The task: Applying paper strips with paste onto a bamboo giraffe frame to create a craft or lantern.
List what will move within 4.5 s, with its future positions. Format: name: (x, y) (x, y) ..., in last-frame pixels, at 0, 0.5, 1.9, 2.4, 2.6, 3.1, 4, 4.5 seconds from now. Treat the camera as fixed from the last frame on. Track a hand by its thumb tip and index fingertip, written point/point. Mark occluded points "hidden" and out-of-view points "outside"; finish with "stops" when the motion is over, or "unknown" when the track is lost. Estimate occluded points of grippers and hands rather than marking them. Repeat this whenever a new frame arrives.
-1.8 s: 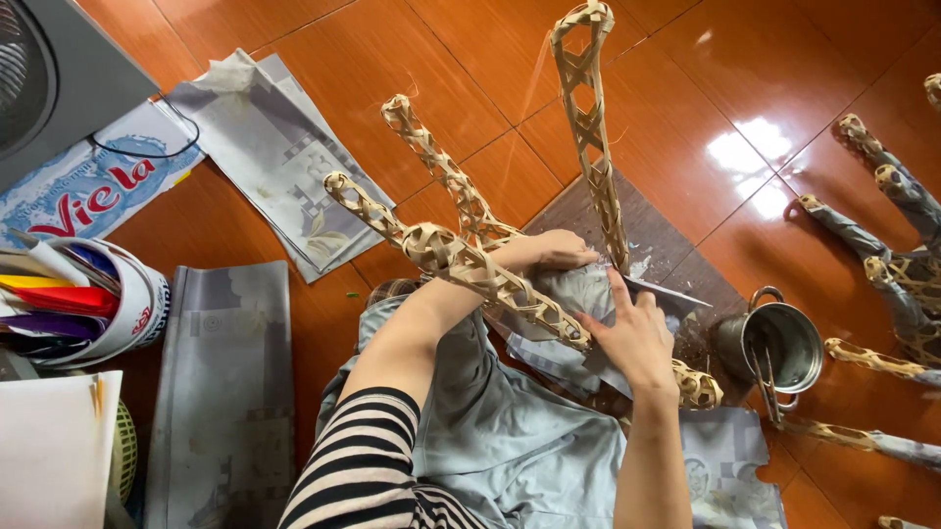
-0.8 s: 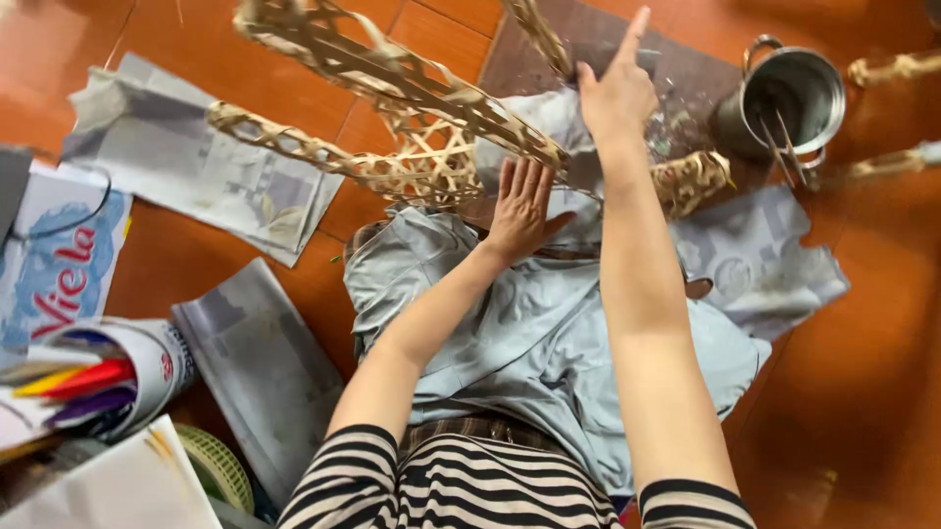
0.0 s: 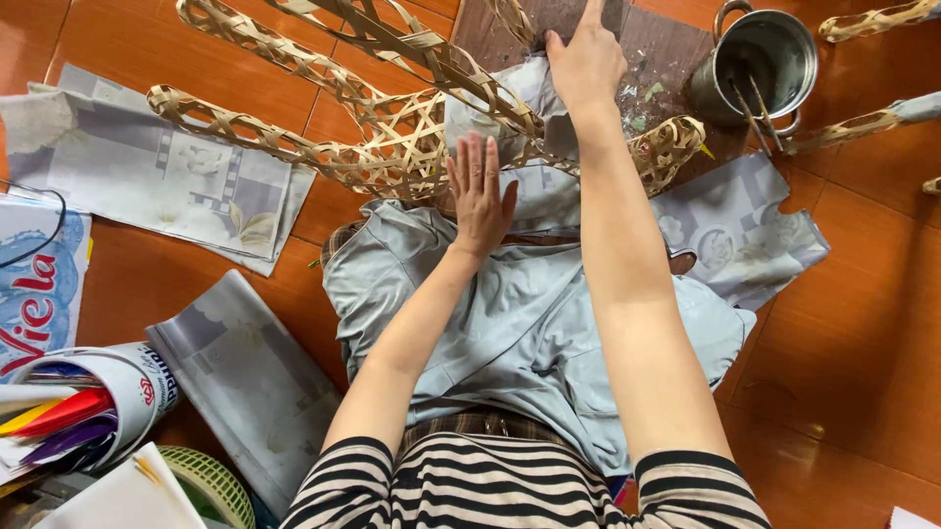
woven bamboo giraffe frame: (448, 140) (452, 130) (459, 128) (458, 130) (462, 127) (456, 132) (446, 129) (441, 135)
left hand: (517, 181)/(491, 141) (479, 162)/(483, 148) (486, 117)/(486, 113) (479, 114)/(470, 121) (482, 117)/(466, 125) (474, 133)/(484, 99) (470, 121)/(478, 111) (497, 171)/(495, 137)

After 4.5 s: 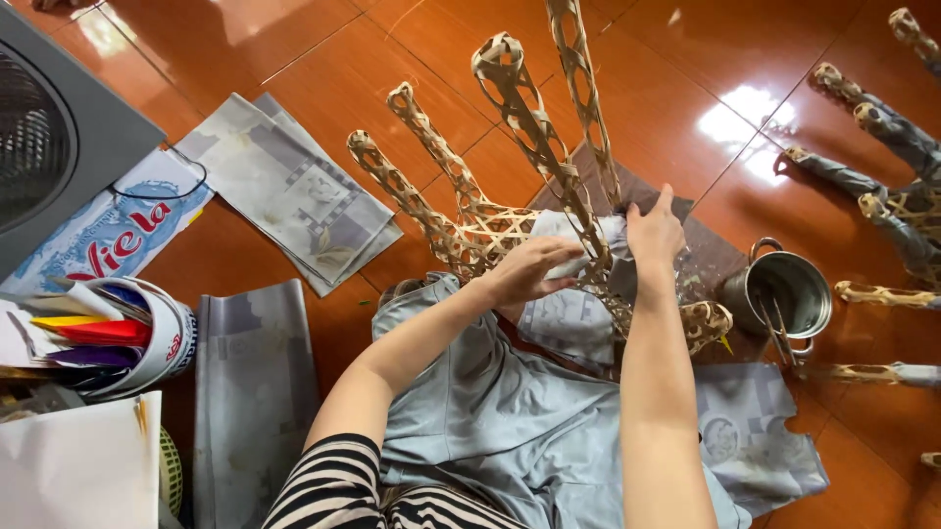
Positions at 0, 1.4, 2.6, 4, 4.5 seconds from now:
grey patterned paper piece: (623, 257) (618, 259) (602, 259) (599, 281) (589, 287)
left hand: (574, 284)/(582, 259) (584, 303)/(587, 273) (583, 230)/(593, 209) (618, 277)/(606, 267) (618, 278)/(614, 266)
right hand: (632, 204)/(672, 182) (624, 200)/(660, 176) (623, 230)/(687, 202) (643, 250)/(641, 260) (610, 287)/(625, 261)

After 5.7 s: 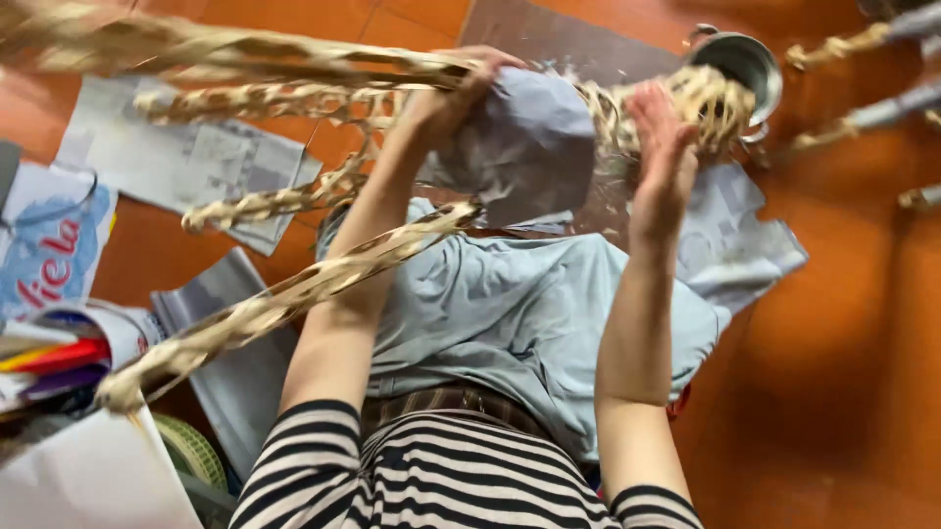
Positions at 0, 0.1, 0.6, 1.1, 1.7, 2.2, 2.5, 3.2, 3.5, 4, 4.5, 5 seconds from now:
woven bamboo giraffe frame: (434, 140) (445, 132) (454, 107) (451, 89) (438, 115) (426, 125) (443, 128) outside outside (410, 92) outside (401, 5)
grey patterned paper piece: (526, 144) (527, 141) (515, 76) (505, 69) (501, 105) (522, 100) (526, 113) outside outside (336, 41) outside outside
left hand: (504, 83)/(520, 83) (507, 68)/(525, 69) outside outside (458, 13)/(499, 20) (485, 5)/(503, 25) (515, 15)/(486, 49) outside/(454, 8) (358, 5)/(377, 46) (331, 71)/(362, 83) (358, 128)/(371, 133) (359, 137)/(378, 136)
right hand: (685, 135)/(655, 92) (653, 153)/(661, 87) (502, 188)/(564, 121) (544, 188)/(588, 137) (619, 176)/(616, 141) (515, 193)/(522, 180) (506, 194)/(517, 190) (522, 188)/(530, 183) (513, 176)/(539, 108) (516, 230)/(492, 238) (430, 92)/(422, 92) (464, 233)/(452, 233)

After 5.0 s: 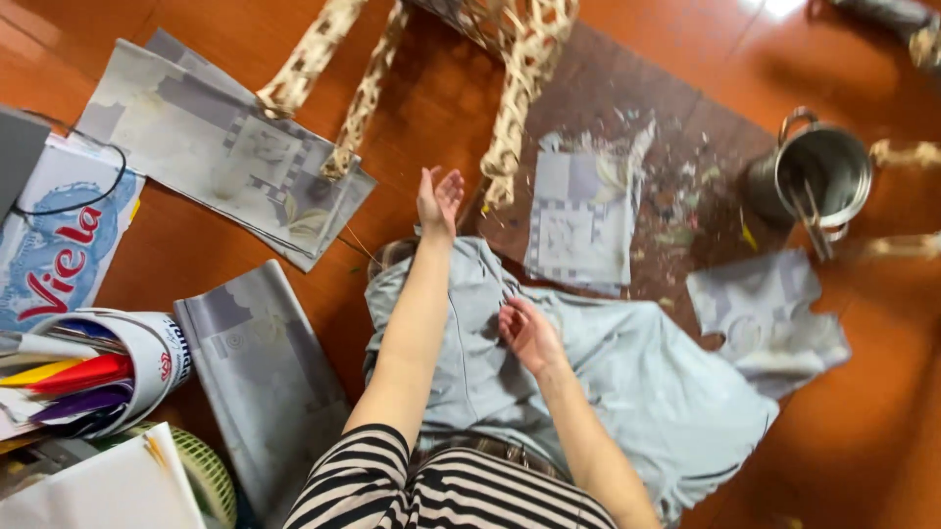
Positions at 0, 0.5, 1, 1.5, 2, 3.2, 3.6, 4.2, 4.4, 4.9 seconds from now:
grey patterned paper sheet: (582, 217) (582, 217) (582, 217) (626, 223) (607, 233) (587, 226) (596, 231) (607, 221) stops
long thin paste brush: (806, 220) (806, 220) (806, 220) (823, 211) (802, 218) (634, 310) (651, 310) (598, 203) (665, 221) (598, 252)
left hand: (422, 171)/(439, 167) (543, 258)/(543, 254) (559, 274)/(542, 249) (561, 271)/(544, 249) (546, 264)/(540, 260) (540, 257)/(544, 259) stops
right hand: (525, 302)/(512, 299) (475, 350)/(474, 336) (578, 368)/(573, 337) (810, 238)/(812, 232) (760, 256)/(752, 247) (623, 365)/(614, 339) (640, 364)/(633, 336) (589, 253)/(586, 224) (645, 255)/(647, 232) (589, 309)/(582, 274)

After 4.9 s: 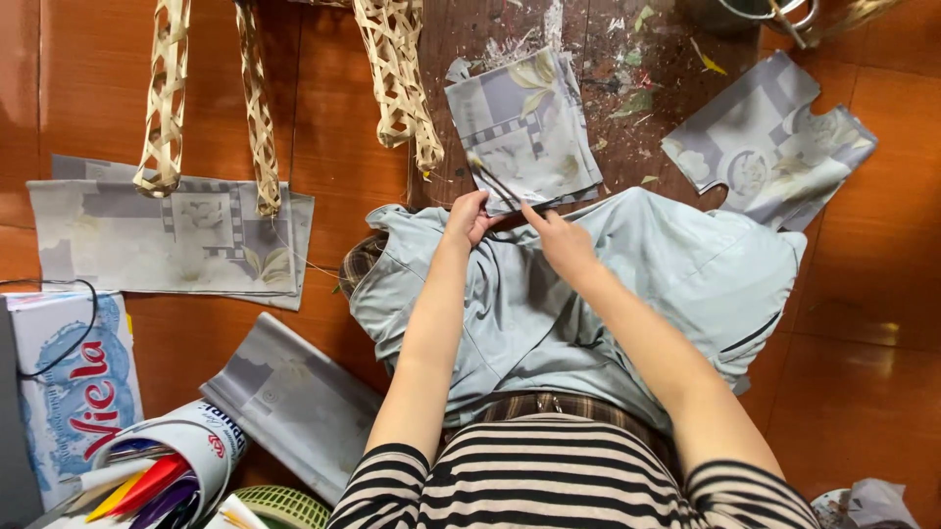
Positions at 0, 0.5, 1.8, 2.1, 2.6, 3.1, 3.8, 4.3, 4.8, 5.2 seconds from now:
woven bamboo giraffe frame: (346, 4) (346, 4) (346, 4) (346, 4) (178, 11) (258, 41) stops
grey patterned paper piece: outside outside outside outside outside (148, 65) stops
grey patterned paper sheet: (520, 132) (515, 135) (485, 111) (485, 122) (524, 221) (526, 236) (480, 183) (436, 109) (444, 110) (418, 96)
long thin paste brush: (503, 191) (553, 145) outside stops
left hand: (488, 187)/(498, 188) (491, 196)/(499, 188) (432, 150)/(456, 166) (324, 104)/(357, 101) (376, 98)/(382, 97) (462, 296)/(483, 227) (415, 265)/(423, 242) (371, 133)/(377, 126) (386, 126)/(396, 123) (384, 123)/(396, 121)
right hand: (547, 233)/(524, 202) (583, 184)/(573, 167) (500, 152)/(495, 150) (535, 204)/(529, 200) (553, 296)/(533, 285) (534, 320)/(511, 314) (444, 105)/(426, 99) outside outside (363, 60)/outside

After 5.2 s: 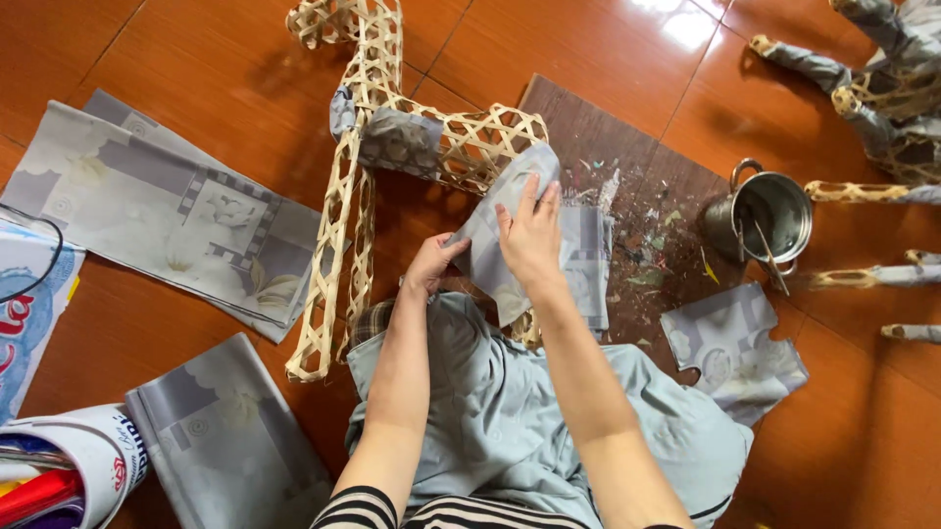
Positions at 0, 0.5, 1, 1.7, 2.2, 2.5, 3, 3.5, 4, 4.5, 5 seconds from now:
woven bamboo giraffe frame: (441, 150) (441, 150) (421, 189) (434, 175) (433, 171) (432, 169) (436, 156) (439, 167) (430, 168) (438, 119) (428, 101)
grey patterned paper piece: (343, 112) (343, 112) (343, 112) (343, 112) (343, 112) (343, 112) (343, 112) (343, 112) (348, 124) (359, 70) (353, 47)
grey patterned paper sheet: (507, 235) (502, 232) (486, 234) (502, 232) (501, 235) (504, 231) (507, 220) (508, 222) (492, 227) (472, 170) (459, 170)
left hand: (469, 241)/(475, 243) (460, 242)/(461, 240) (525, 237)/(489, 211) (525, 259)/(512, 241) (527, 257)/(514, 239) (527, 254)/(519, 238) (528, 235)/(508, 227) (476, 223)/(506, 232) (513, 247)/(484, 218) (506, 221)/(492, 185) (515, 338)/(503, 320)
right hand: (503, 202)/(537, 169) (499, 214)/(556, 181) (535, 244)/(516, 224) (546, 323)/(523, 315) (522, 320)/(499, 311) (531, 297)/(509, 284) (529, 258)/(517, 239) (500, 289)/(515, 251) (534, 330)/(546, 308) (523, 328)/(543, 298) (587, 288)/(605, 268)

